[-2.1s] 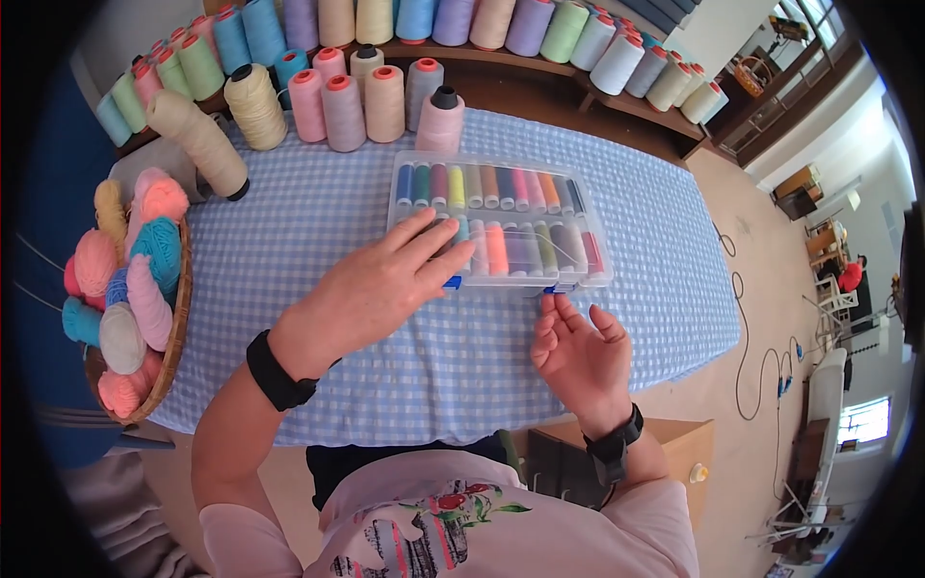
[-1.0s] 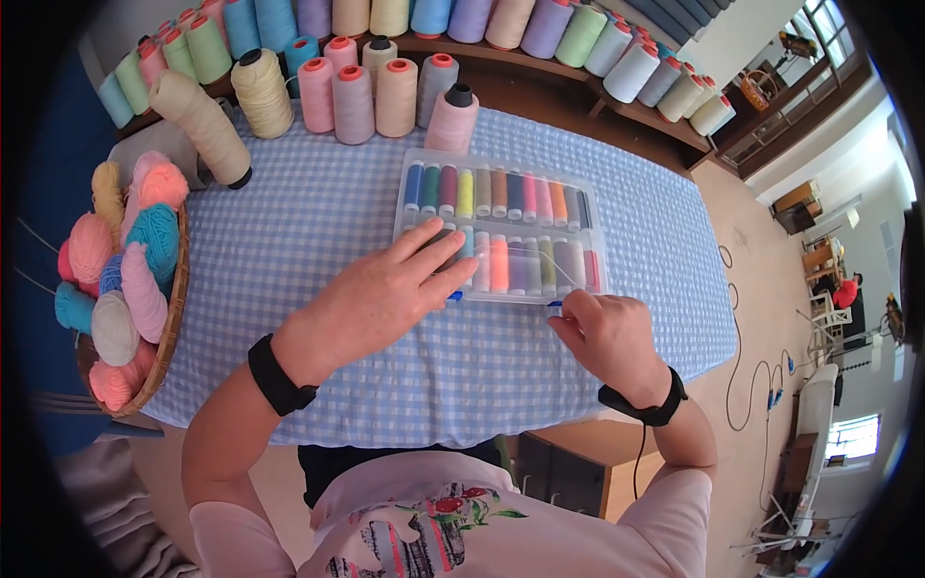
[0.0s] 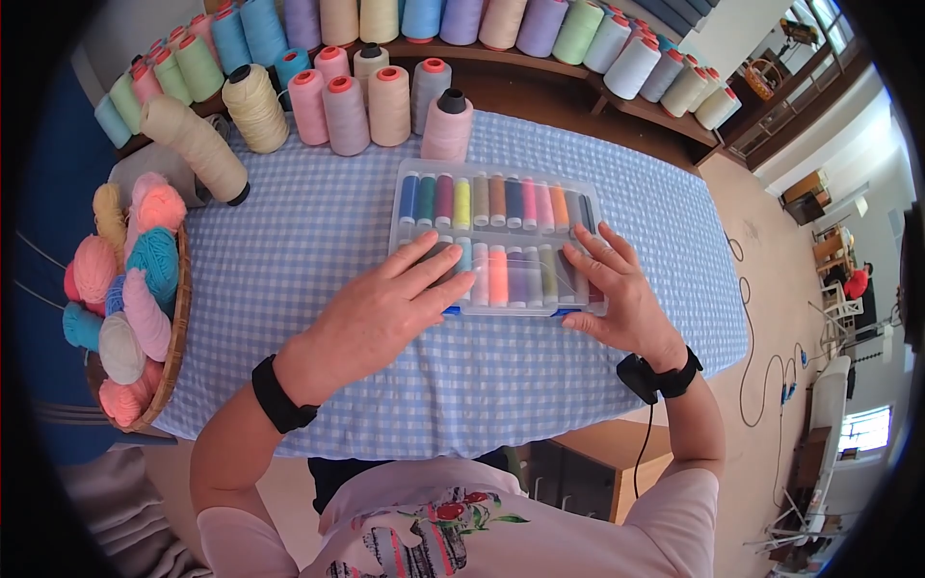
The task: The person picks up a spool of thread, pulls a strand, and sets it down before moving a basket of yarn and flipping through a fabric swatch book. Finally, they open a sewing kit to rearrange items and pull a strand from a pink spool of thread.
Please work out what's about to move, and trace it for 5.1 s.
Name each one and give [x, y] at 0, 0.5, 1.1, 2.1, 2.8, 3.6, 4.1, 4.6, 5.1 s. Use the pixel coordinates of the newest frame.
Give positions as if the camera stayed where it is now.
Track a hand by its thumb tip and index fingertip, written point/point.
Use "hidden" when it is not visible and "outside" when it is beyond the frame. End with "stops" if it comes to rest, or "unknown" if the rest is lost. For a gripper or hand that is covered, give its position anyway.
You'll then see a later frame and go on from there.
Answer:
clear plastic sewing kit box: [499, 237] [499, 236] [577, 231] [683, 200] [617, 167] [571, 142] [555, 138] [545, 132] [545, 132]
pale pink thread spool with black core: [447, 126] [447, 126] [447, 126] [447, 126] [447, 126] [447, 126] [447, 126] [434, 132] [349, 217]
left hand: [434, 320]/[462, 279] [419, 304]/[447, 256] [466, 312]/[464, 218] [283, 236]/[302, 212] [284, 241]/[303, 221] [303, 247]/[321, 234] [311, 251]/[328, 239] [317, 258]/[333, 248] [313, 278]/[286, 227]
right hand: [561, 327]/[570, 249] [590, 269]/[619, 219] [676, 270]/[656, 240] [726, 245]/[714, 239] [685, 214]/[670, 205] [647, 162]/[627, 158] [625, 156]/[626, 156] [438, 137]/[455, 89] [370, 226]/[389, 152]

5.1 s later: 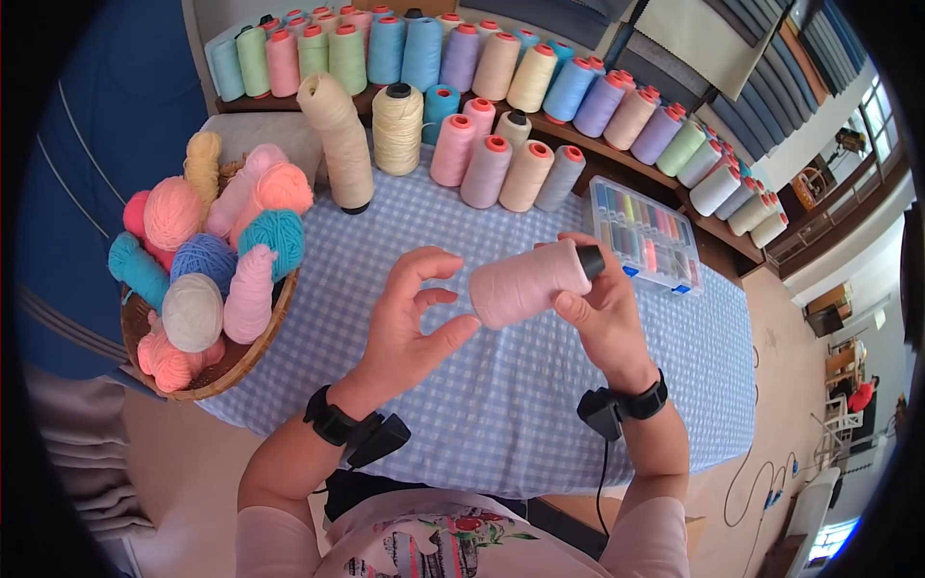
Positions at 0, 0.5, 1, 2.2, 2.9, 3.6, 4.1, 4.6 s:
pale pink thread spool with black core: [532, 282] [519, 310] [535, 327] [545, 334] [563, 306] [597, 286] [591, 293] [594, 282]
left hand: [473, 321]/[458, 268] [466, 310]/[463, 298] [427, 267]/[435, 277] [483, 341]/[495, 311] [489, 346]/[480, 342] [491, 342]/[496, 334] [537, 326]/[541, 321] [467, 330]/[470, 333]
right hand: [554, 297]/[562, 235] [515, 342]/[548, 277] [580, 318]/[554, 282] [583, 338]/[573, 290] [601, 301]/[580, 283] [641, 295]/[613, 276] [627, 312]/[618, 284] [643, 291]/[609, 280]

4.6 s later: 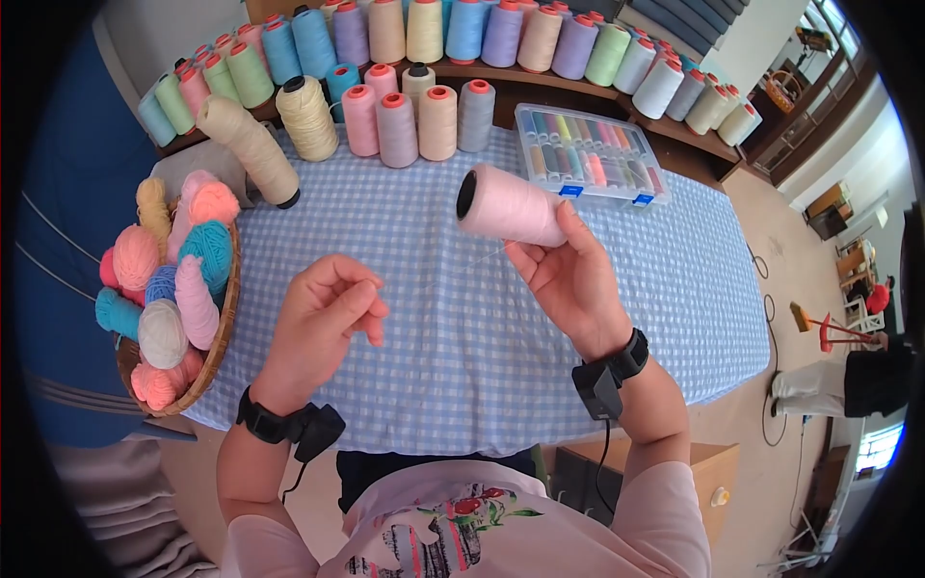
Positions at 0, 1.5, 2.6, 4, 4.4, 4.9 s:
pale pink thread spool with black core: [515, 207] [491, 239] [555, 188] [522, 214] [512, 222] [519, 213]
left hand: [368, 283]/[373, 286] [403, 250]/[417, 265] [87, 242]/[99, 219] [190, 369]/[193, 357] [283, 374]/[287, 372] [328, 326]/[348, 290]
right hand: [567, 201]/[530, 200] [557, 219]/[498, 216] [602, 186]/[573, 175] [560, 202]/[539, 196] [550, 207]/[528, 204] [566, 199]/[536, 197]

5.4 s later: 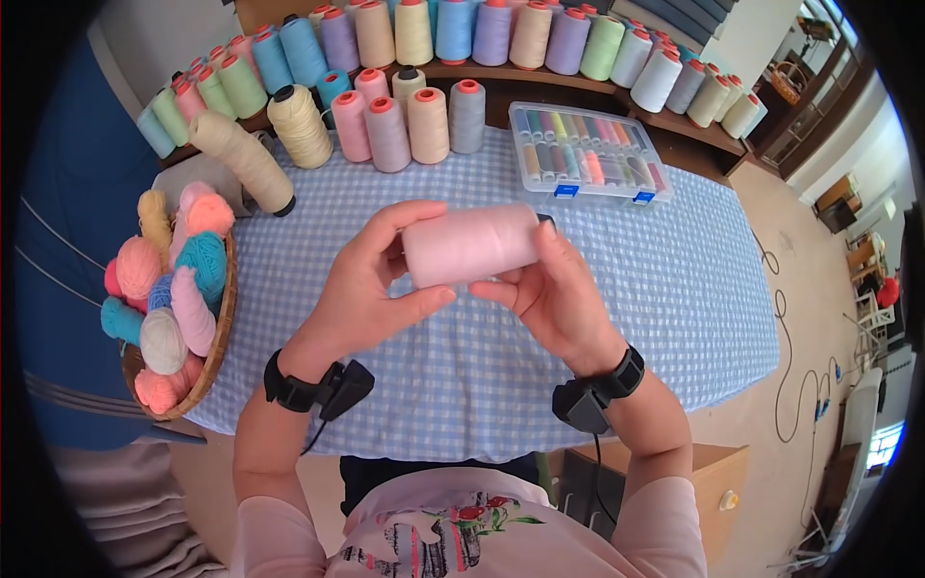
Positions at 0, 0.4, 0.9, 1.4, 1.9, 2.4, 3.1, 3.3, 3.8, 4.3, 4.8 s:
pale pink thread spool with black core: [476, 244] [413, 212] [454, 243] [368, 192] [352, 185] [353, 186] [449, 268] [476, 237] [468, 249] [484, 242] [476, 233]
left hand: [452, 301]/[442, 205] [387, 251]/[377, 192] [430, 298]/[412, 216] [370, 233]/[338, 185] [321, 204]/[330, 187] [313, 205]/[335, 189] [408, 273]/[423, 217] [433, 293]/[452, 248] [412, 314]/[429, 328] [417, 294]/[428, 313] [296, 241]/[323, 264]
right hand: [545, 221]/[497, 216] [488, 282]/[452, 290] [450, 308]/[430, 273] [525, 256]/[499, 272] [495, 288]/[477, 295] [447, 381]/[444, 376] [513, 240]/[457, 246] [533, 225]/[486, 217] [507, 236]/[479, 233] [518, 235]/[490, 235] [491, 265]/[495, 213]

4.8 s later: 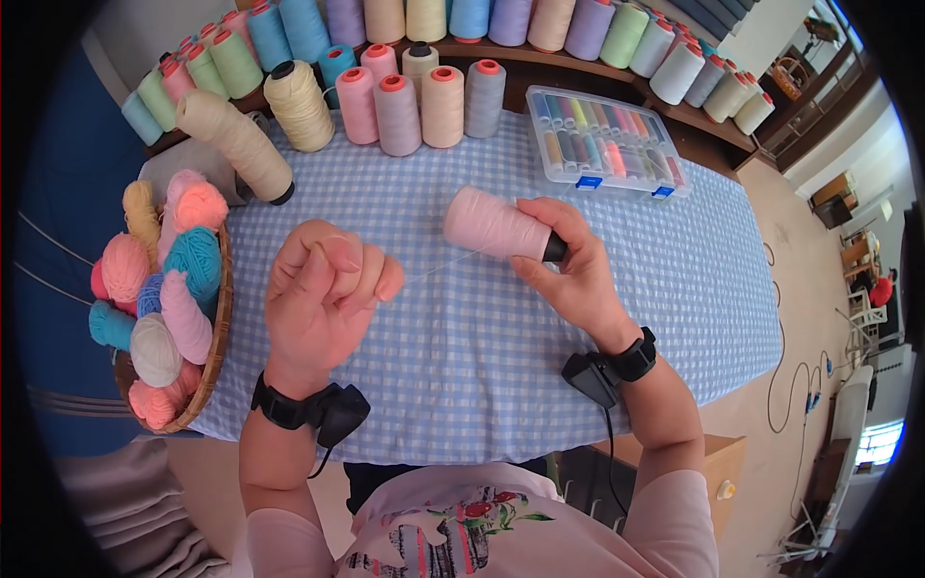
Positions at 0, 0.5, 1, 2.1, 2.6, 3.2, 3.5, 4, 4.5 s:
pale pink thread spool with black core: [502, 227] [497, 233] [495, 247] [506, 236] [449, 236] [422, 234] [426, 233] [401, 242] [422, 235]
left hand: [310, 245]/[344, 271] [437, 376]/[455, 392] [503, 416]/[508, 430] [401, 232]/[419, 216] [404, 254]/[418, 206] [339, 217]/[394, 195] [340, 215]/[393, 196] [336, 210]/[375, 197] [343, 213]/[381, 185]
right hand: [517, 262]/[522, 206] [521, 264]/[521, 210] [513, 264]/[518, 207] [527, 275]/[553, 209] [525, 260]/[500, 240] [490, 339]/[469, 344] [490, 355]/[462, 356] [481, 379]/[457, 376] [502, 287]/[491, 238]

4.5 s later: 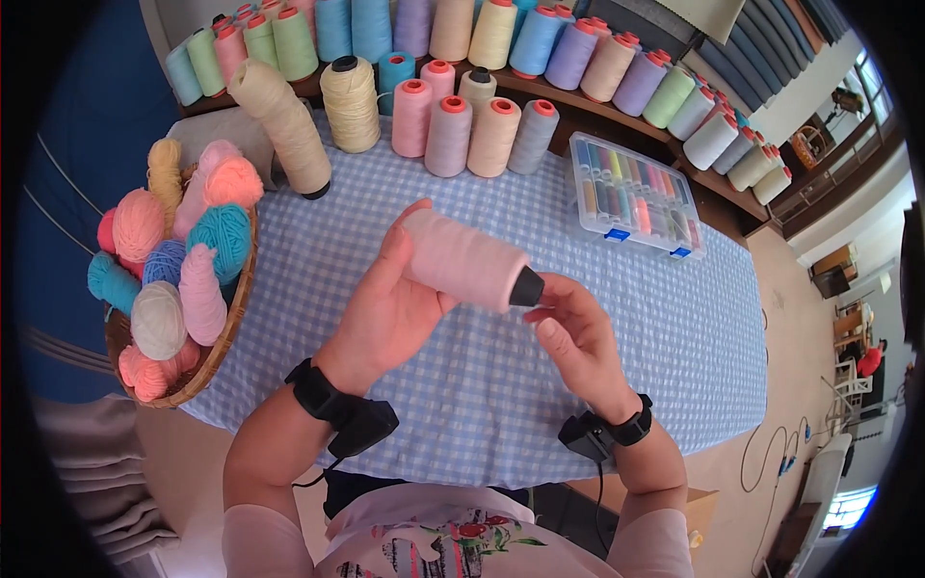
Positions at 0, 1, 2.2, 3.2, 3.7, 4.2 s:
pale pink thread spool with black core: [468, 262] [508, 302] [411, 216] [435, 240] [482, 288] [493, 288]
left hand: [397, 225]/[433, 205] [451, 273]/[487, 272] [346, 200]/[409, 197] [375, 213]/[424, 212] [435, 261]/[462, 247] [470, 299]/[469, 255]
right hand: [538, 324]/[532, 276] [569, 305]/[555, 259] [499, 384]/[488, 380] [522, 324]/[531, 287] [525, 340]/[545, 264] [532, 335]/[544, 269]

